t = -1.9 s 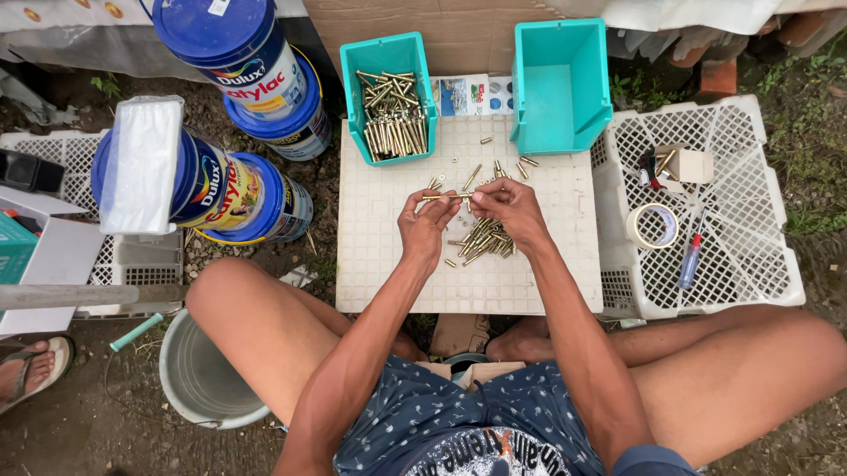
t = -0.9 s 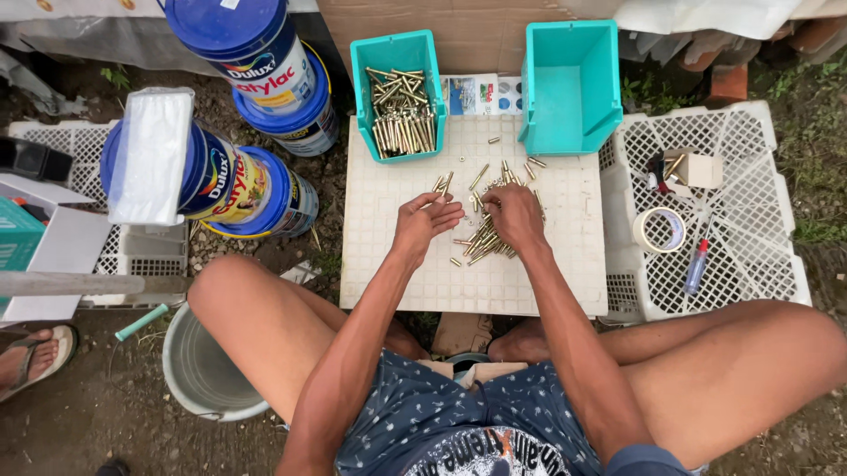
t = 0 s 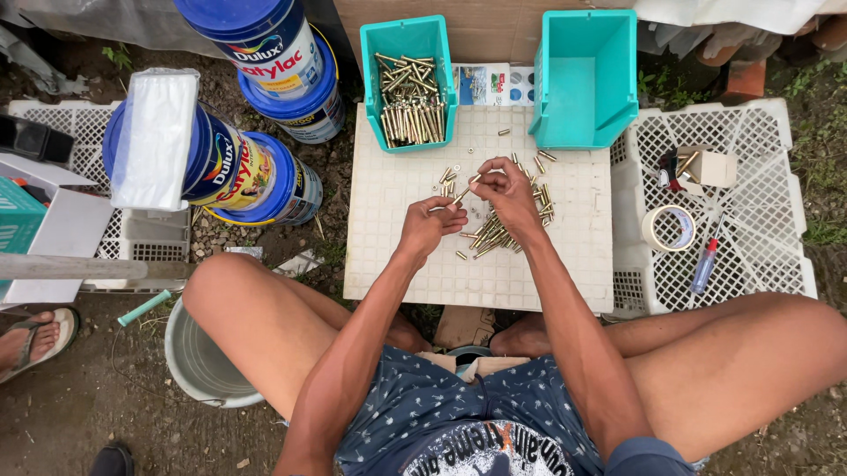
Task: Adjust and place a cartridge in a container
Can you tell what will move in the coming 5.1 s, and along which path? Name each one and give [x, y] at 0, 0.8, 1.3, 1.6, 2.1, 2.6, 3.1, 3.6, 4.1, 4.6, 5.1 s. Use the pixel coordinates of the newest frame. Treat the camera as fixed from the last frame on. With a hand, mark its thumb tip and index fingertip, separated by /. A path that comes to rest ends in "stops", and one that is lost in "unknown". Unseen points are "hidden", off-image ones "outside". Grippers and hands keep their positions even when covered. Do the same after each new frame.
brass cartridge-like bolt: [459, 198] [436, 204] [427, 200] [423, 199] [428, 194] [429, 191] [433, 193] [419, 198] [408, 198] [432, 193] [452, 190]
left hand: [455, 207]/[460, 204] [432, 193]/[444, 207] [425, 194]/[431, 201] [423, 192]/[428, 200] [425, 191]/[427, 197] [426, 189]/[428, 193] [431, 192]/[433, 195] [423, 192]/[425, 197] [413, 192]/[418, 200] [429, 188]/[434, 196] [446, 184]/[445, 196]
right hand: [470, 186]/[481, 170] [443, 207]/[450, 175] [471, 173]/[449, 160] [460, 171]/[454, 166] [457, 170]/[463, 168] [444, 184]/[446, 177] [436, 189]/[439, 183] [432, 187]/[433, 182] [429, 190]/[427, 186] [439, 195]/[436, 185] [462, 188]/[460, 189]

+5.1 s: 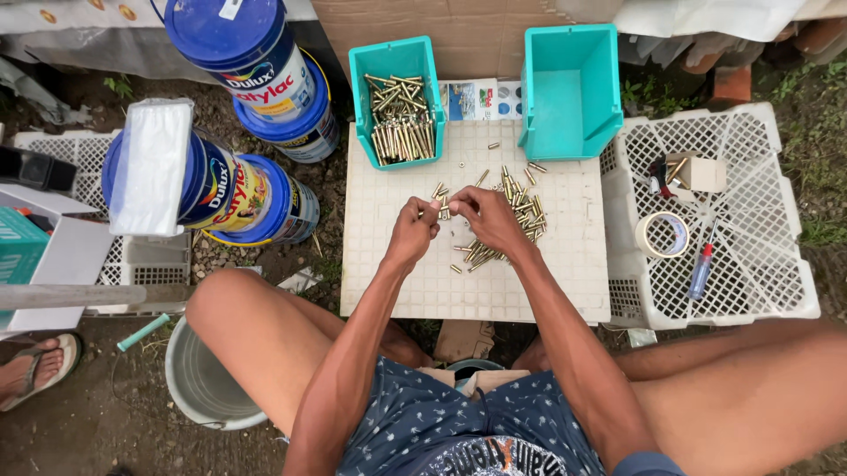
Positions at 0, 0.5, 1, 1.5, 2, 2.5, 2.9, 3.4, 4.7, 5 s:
brass cartridge-like bolt: [442, 208] [466, 197] [459, 205] [465, 203] [457, 201] [460, 221] [461, 222] [471, 210] [458, 218] [417, 189]
left hand: [435, 201]/[435, 213] [446, 190]/[461, 203] [443, 193]/[453, 213] [445, 193]/[454, 211] [443, 190]/[451, 209] [452, 206]/[445, 221] [459, 209]/[446, 227] [460, 210]/[467, 213] [448, 220]/[445, 218] [420, 195]/[423, 199]
right hand: [451, 205]/[450, 206] [488, 187]/[491, 205] [471, 212]/[482, 208] [489, 185]/[471, 211] [468, 203]/[468, 228] [459, 235]/[474, 231] [472, 234]/[477, 238] [495, 194]/[485, 232] [468, 200]/[475, 223] [476, 182]/[468, 214]

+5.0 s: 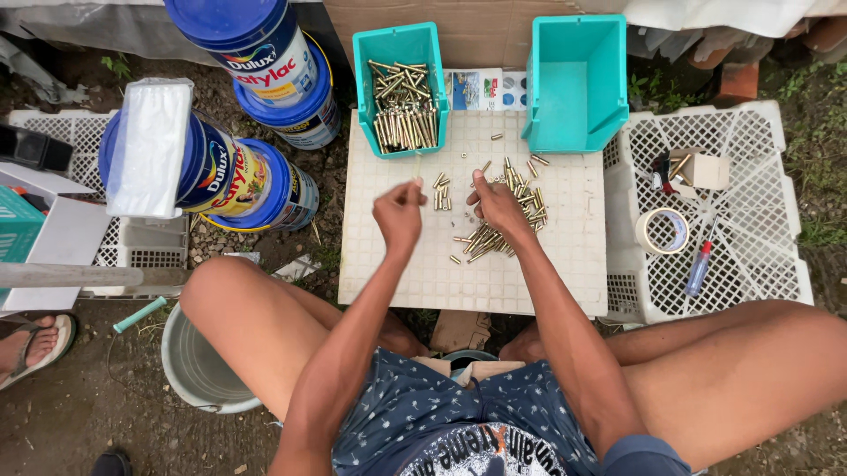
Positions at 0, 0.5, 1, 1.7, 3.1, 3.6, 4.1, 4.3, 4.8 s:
brass cartridge-like bolt: [484, 168] [484, 168] [484, 168] [484, 168] [477, 182] [461, 180] [435, 207] [435, 205] [439, 200]
short brass sleeve: hidden hidden hidden [439, 193] [415, 190] [409, 190] [419, 187] [425, 188] [436, 195]
left hand: [421, 184]/[424, 187] [421, 178]/[419, 175] [429, 215]/[427, 213] [439, 212]/[441, 193] [419, 194]/[419, 192] [407, 190]/[413, 186] [417, 185]/[421, 182] [425, 187]/[429, 183] [441, 199]/[448, 196]
right hand: [478, 172]/[469, 204] [477, 181]/[477, 199] [443, 212]/[442, 201] [497, 177]/[491, 172] [470, 197]/[480, 194] [471, 196]/[471, 197] [445, 225]/[446, 222] [446, 226]/[447, 223] [446, 212]/[450, 203]

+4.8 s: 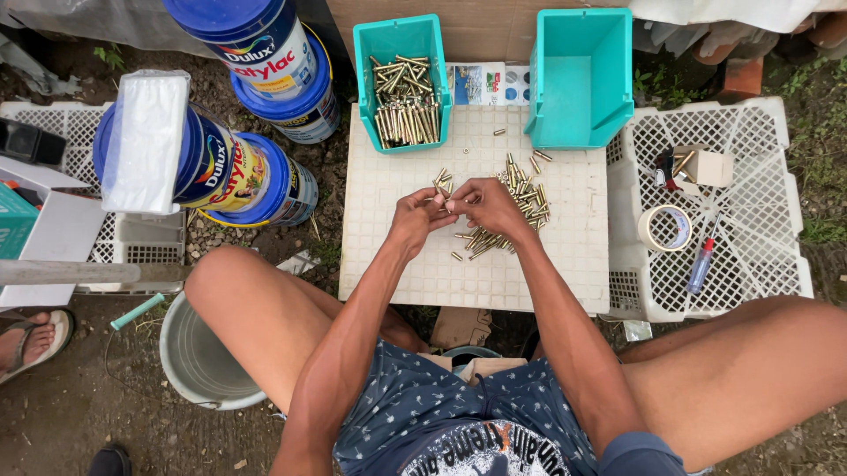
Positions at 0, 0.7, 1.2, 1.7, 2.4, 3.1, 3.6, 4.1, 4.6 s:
brass cartridge-like bolt: [442, 197] [454, 194] [445, 199] [432, 210] [424, 207] [424, 205] [426, 209] [429, 211] [433, 209]
left hand: [444, 195]/[450, 192] [451, 215]/[452, 209] [450, 199]/[456, 193] [436, 194]/[444, 191] [428, 193]/[439, 193] [425, 189]/[438, 194] [434, 195]/[440, 198] [437, 200]/[443, 202] [439, 199]/[446, 203]
right hand: [448, 209]/[453, 200] [454, 198]/[454, 177] [449, 213]/[453, 188] [480, 187]/[478, 182] [470, 201]/[466, 198] [470, 214]/[468, 208] [472, 200]/[473, 194] [467, 203]/[473, 198] [453, 201]/[456, 193]

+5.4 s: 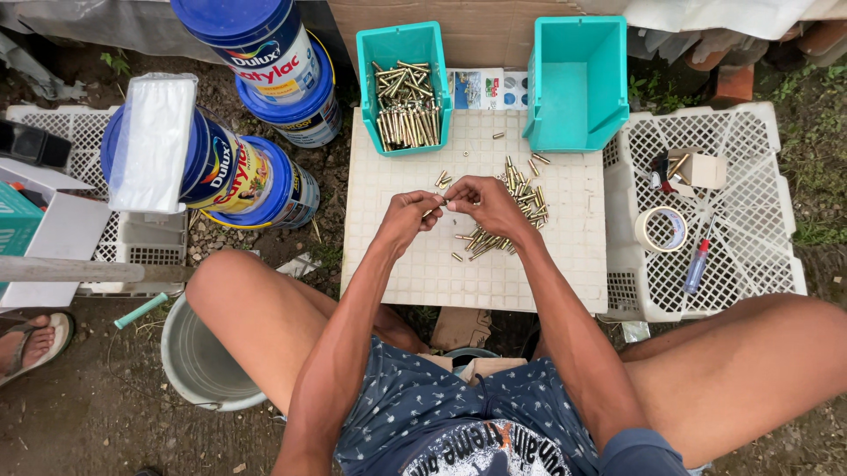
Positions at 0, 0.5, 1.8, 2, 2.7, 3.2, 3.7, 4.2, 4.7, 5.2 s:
brass cartridge-like bolt: [434, 208] [438, 206] [433, 197] [440, 191] [429, 194] [429, 189] stops
left hand: [440, 200]/[443, 202] [440, 208]/[442, 211] [421, 185]/[433, 187] [422, 185]/[433, 203] [421, 185]/[421, 200] [416, 177]/[425, 192] [418, 174]/[426, 193] [414, 173]/[426, 188] [412, 172]/[420, 190] [419, 173]/[429, 188]
right hand: [447, 209]/[445, 198] [445, 211]/[441, 201] [451, 188]/[460, 204] [455, 182]/[467, 196] [438, 193]/[452, 209] [438, 193]/[451, 192] [432, 200]/[444, 202] [436, 190]/[449, 175] [432, 196]/[450, 195] [446, 187]/[450, 220]

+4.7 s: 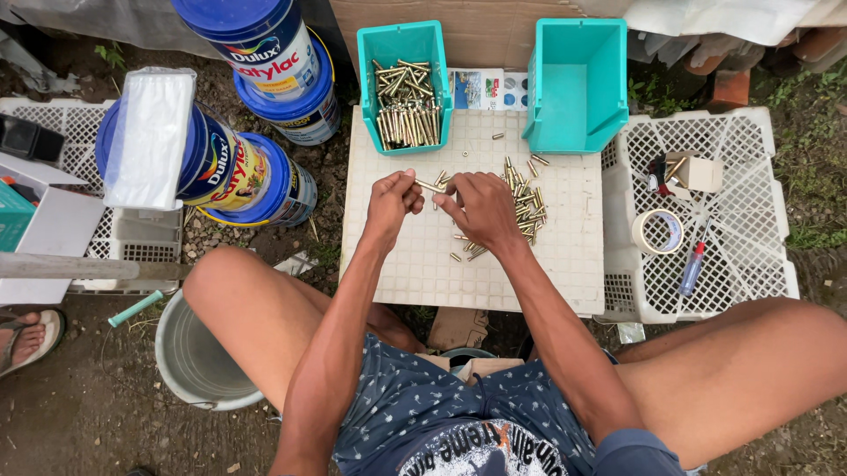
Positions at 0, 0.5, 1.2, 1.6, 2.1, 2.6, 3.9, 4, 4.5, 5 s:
brass cartridge-like bolt: [430, 186] [433, 184] [444, 188] [434, 186] [442, 188] [442, 194] [459, 195] [460, 200] [443, 200] [401, 122]
left hand: [413, 171]/[421, 189] [420, 172]/[430, 187] [430, 177]/[434, 191] [422, 174]/[425, 199] [433, 185]/[436, 193] [431, 199]/[426, 201] [453, 201]/[444, 202] [456, 206]/[447, 206] [450, 205]/[450, 216] [396, 95]/[403, 115]
right hand: [433, 195]/[451, 194] [447, 186]/[451, 220] [460, 172]/[463, 213] [450, 180]/[454, 206] [459, 169]/[464, 211] [454, 177]/[471, 209] [467, 175]/[478, 205] [469, 179]/[479, 208] [467, 177]/[467, 211] [491, 174]/[489, 194]

